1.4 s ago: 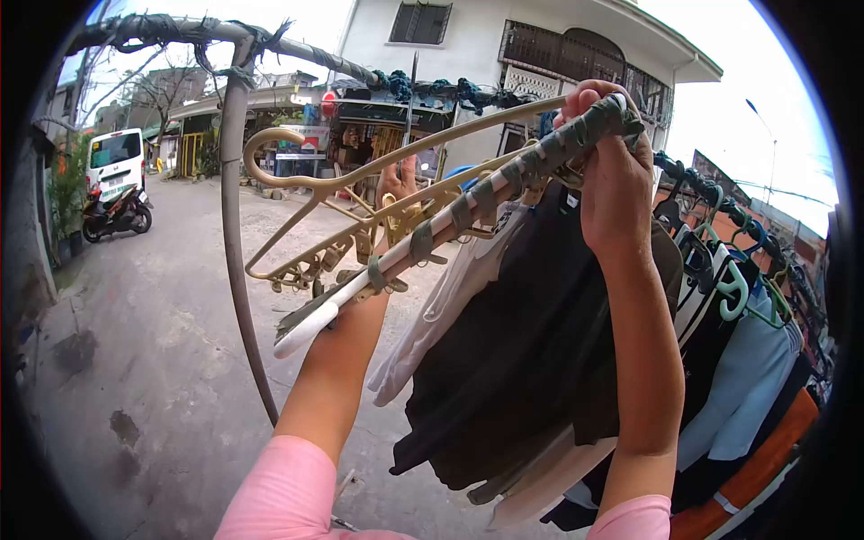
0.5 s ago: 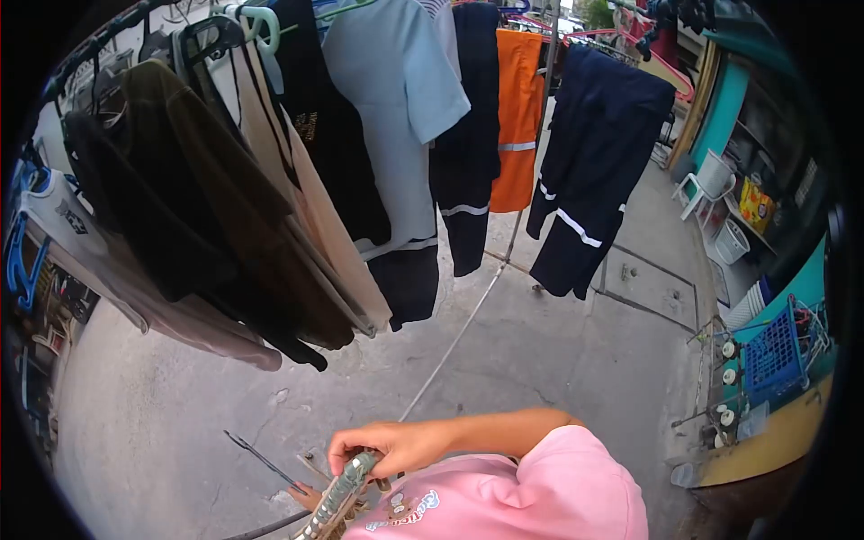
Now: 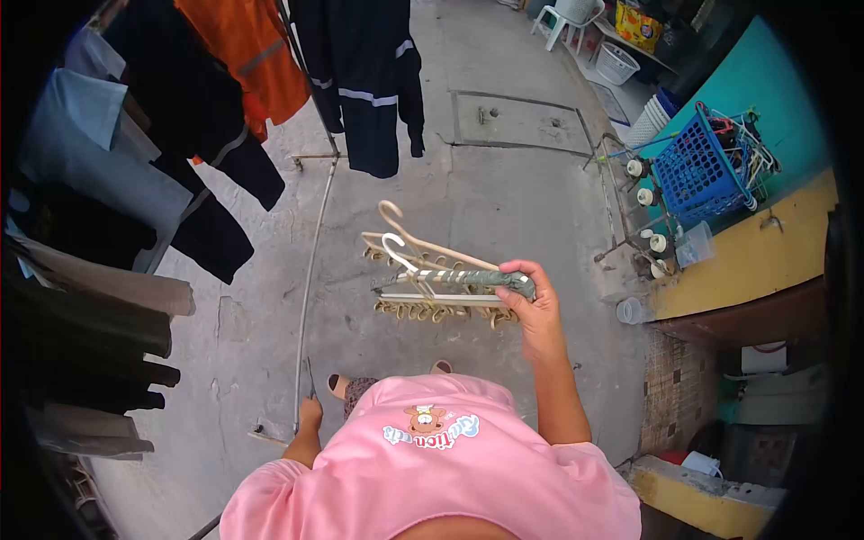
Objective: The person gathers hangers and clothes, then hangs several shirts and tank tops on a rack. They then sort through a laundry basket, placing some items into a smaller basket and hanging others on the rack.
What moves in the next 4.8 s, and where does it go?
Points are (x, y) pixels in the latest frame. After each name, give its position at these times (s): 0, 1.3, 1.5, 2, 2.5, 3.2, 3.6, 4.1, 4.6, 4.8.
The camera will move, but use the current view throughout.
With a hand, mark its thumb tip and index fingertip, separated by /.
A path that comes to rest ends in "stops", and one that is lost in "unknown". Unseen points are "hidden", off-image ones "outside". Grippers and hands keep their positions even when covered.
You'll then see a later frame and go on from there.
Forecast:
bunch of beige and white clip hangers: (445, 283) (731, 130) (770, 130) (767, 136) (751, 145) stops
thin gray hanger: (311, 378) (530, 159) (540, 151) (538, 135) (532, 86) (651, 89) (654, 90) (660, 95) (646, 90) (646, 89)
bunch of black, gray and red hangers: (736, 151) (736, 151) (736, 151) (736, 151) (736, 151) (736, 151) (736, 151) (736, 151) (713, 139) (714, 135)
left hand: (314, 394)/(311, 399) (517, 157)/(515, 163) (530, 146)/(529, 151) (530, 129)/(528, 137) (538, 86)/(527, 95) (651, 84)/(646, 76) (665, 91)/(667, 91) (662, 92)/(665, 94) (648, 86)/(651, 89) (647, 85)/(650, 88)
right hand: (489, 299)/(495, 277) (758, 150)/(763, 156) (776, 130)/(780, 141) (746, 86)/(759, 98) (671, 59)/(674, 59) (649, 95)/(647, 95) (656, 110)/(656, 109) (714, 128)/(721, 122) (712, 136)/(716, 135) (716, 133)/(716, 127)

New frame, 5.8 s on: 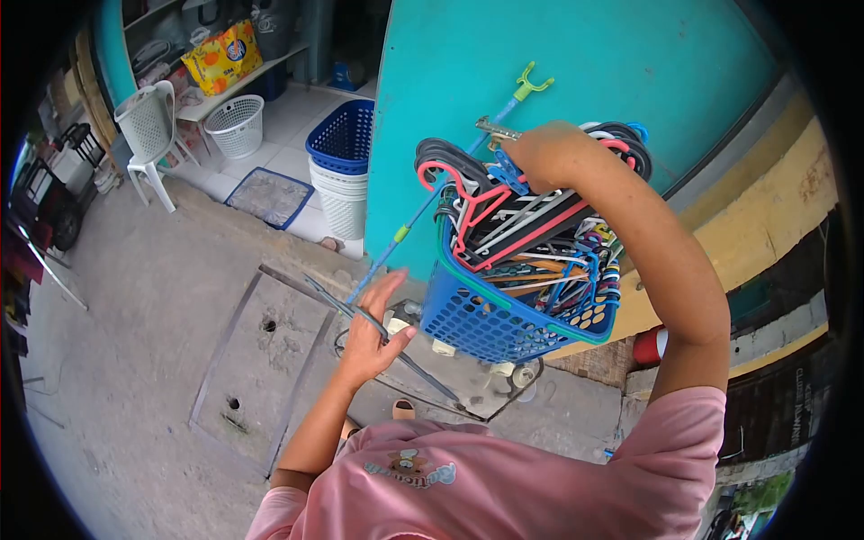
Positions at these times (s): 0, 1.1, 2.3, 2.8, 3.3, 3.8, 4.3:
thin gray hanger: (382, 337) (275, 396) hidden hidden hidden hidden (389, 380)
bunch of black, gray and red hangers: (520, 196) (363, 383) (444, 380) (458, 382) (448, 386) (445, 385) (443, 375)
bunch of blue and pink hangers: (583, 277) (583, 277) (583, 277) (577, 259) (578, 259) (606, 286) (631, 285)
left hand: (414, 328)/(400, 276) (355, 380)/(355, 351) (438, 378)/(405, 308) (466, 381)/(430, 314) (458, 384)/(423, 321) (442, 380)/(414, 321) (451, 374)/(429, 314)
right hand: (545, 181)/(523, 157) (522, 226)/(519, 223) (607, 303)/(597, 296) (599, 282)/(586, 275) (601, 277)/(595, 273) (622, 280)/(626, 273) (655, 280)/(650, 275)

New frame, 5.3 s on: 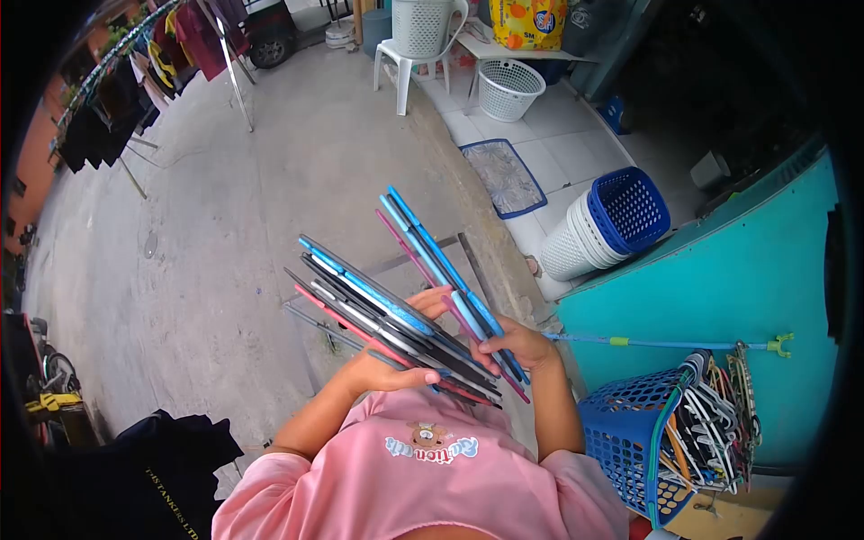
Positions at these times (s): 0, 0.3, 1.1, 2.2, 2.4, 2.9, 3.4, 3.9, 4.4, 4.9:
thin gray hanger: (324, 328) (323, 252) hidden hidden hidden hidden hidden hidden hidden hidden
bunch of black, gray and red hangers: (391, 328) (400, 264) (407, 79) (455, 20) (471, 17) outside (477, 1) (475, 25) stops
bunch of blue and pink hangers: (452, 290) (400, 230) (415, 74) (472, 28) (488, 25) (488, 11) (486, 11) (481, 32) stops
left hand: (441, 383)/(454, 299) (415, 283)/(417, 228) (407, 96)/(424, 74) (452, 3)/outside (440, 7)/(446, 0) outside outside outside outside outside
right hand: (483, 346)/(464, 332) (417, 259)/(418, 224) (420, 60)/(403, 72) (482, 13)/(461, 22) (493, 11)/(468, 17) outside outside/(475, 1) (471, 17)/(474, 27) (473, 5)/(474, 5) outside

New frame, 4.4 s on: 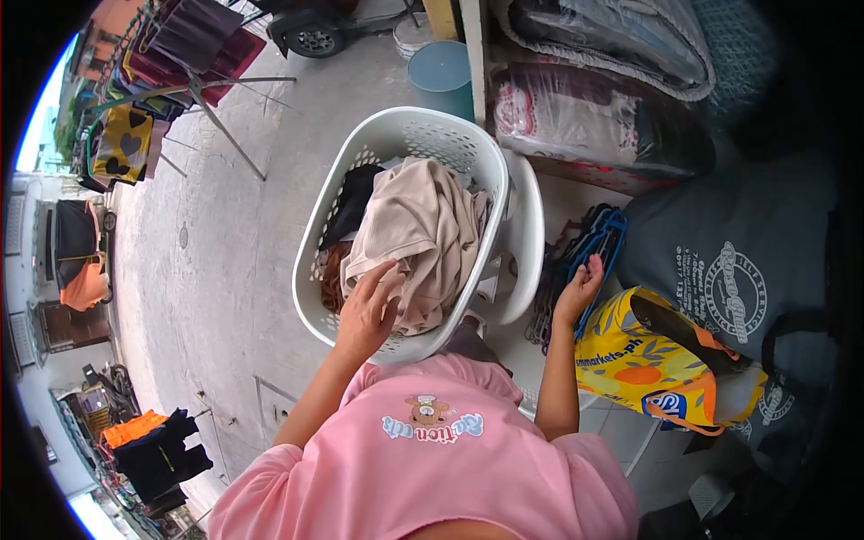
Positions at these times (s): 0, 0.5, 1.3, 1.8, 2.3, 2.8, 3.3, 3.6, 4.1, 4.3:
beige garment: (416, 243) (414, 249) (388, 247) (205, 20) (233, 137) (264, 157) (287, 174) (425, 129) (366, 202) (374, 210)
left hand: (393, 303)/(401, 277) (373, 272)/(362, 241) (280, 243)/(284, 235) unknown
right hand: (582, 264)/(593, 255) outside (465, 112)/(473, 92) unknown

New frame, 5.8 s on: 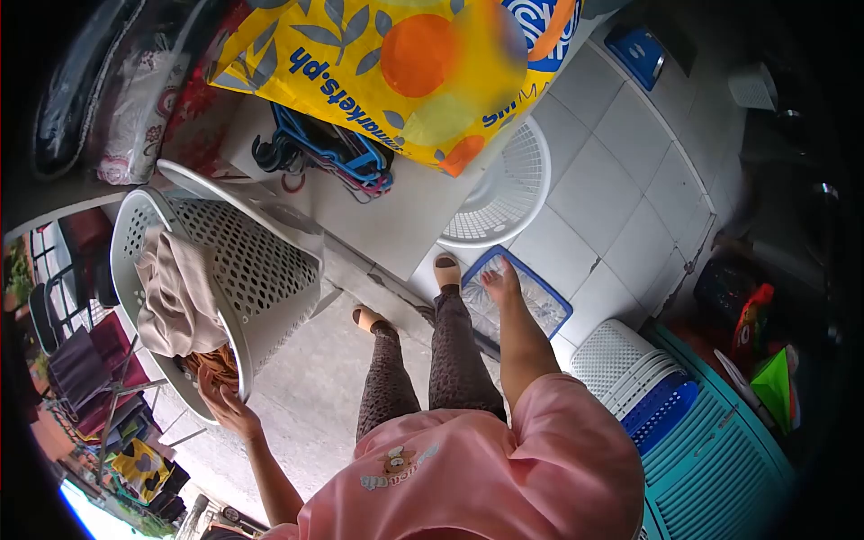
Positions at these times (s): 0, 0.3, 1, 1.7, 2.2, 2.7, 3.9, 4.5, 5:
round white basket: (497, 186) (497, 185) (545, 277) hidden (138, 500) (256, 453) (267, 372) stops
left hand: (219, 386)/(201, 369) (217, 388)/(202, 369) (209, 397)/(182, 390) (194, 520)/(122, 468) outside/(238, 525) (301, 466)/(302, 460) (279, 403)/(286, 395) (140, 387)/(134, 380) (142, 268)/(146, 260)
right hand: (501, 253)/(495, 266) (495, 229)/(489, 237) (572, 321)/(567, 315) (639, 483)/(667, 455) (193, 526)/(145, 484) (224, 419)/(198, 406) (222, 425)/(205, 407) (246, 174)/(247, 158) (308, 142)/(313, 131)

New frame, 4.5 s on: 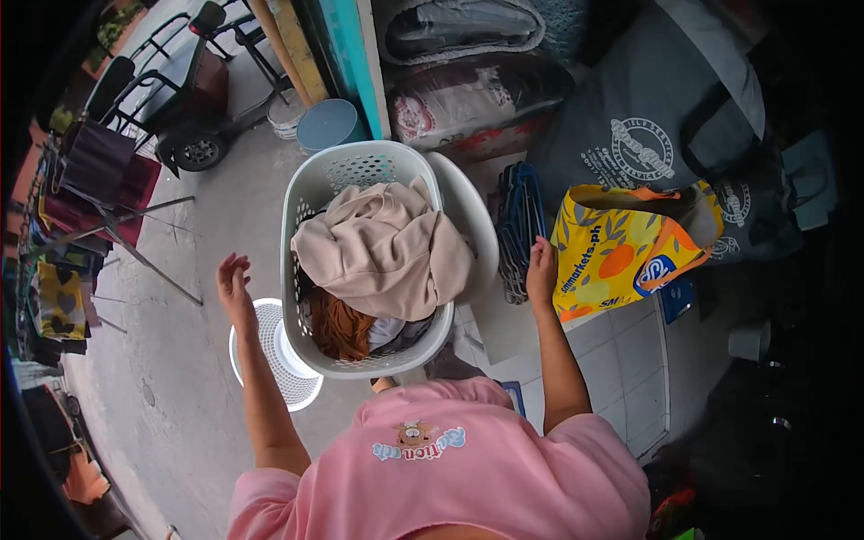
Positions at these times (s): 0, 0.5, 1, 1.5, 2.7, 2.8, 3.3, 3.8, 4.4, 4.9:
beige garment: (382, 250) (390, 252) (353, 192) (171, 131) (223, 201) (225, 201) (261, 231) (271, 273) (271, 282) (274, 273)
blue plastic hanger: (536, 216) (536, 216) (535, 205) (480, 50) (232, 43) (234, 81) (255, 150) (270, 198) (269, 241) (273, 212)
left hand: (239, 270)/(236, 257) (368, 201)/(376, 200) (262, 90)/(276, 70) unknown
right hand: (533, 249)/(536, 240) (522, 246)/(525, 241) (543, 232)/(546, 230) (583, 165)/(567, 148) (321, 106)/(324, 95) (338, 94)/(339, 75) (365, 127)/(339, 102) (360, 190)/(334, 165) (340, 267)/(331, 251) (337, 203)/(336, 199)

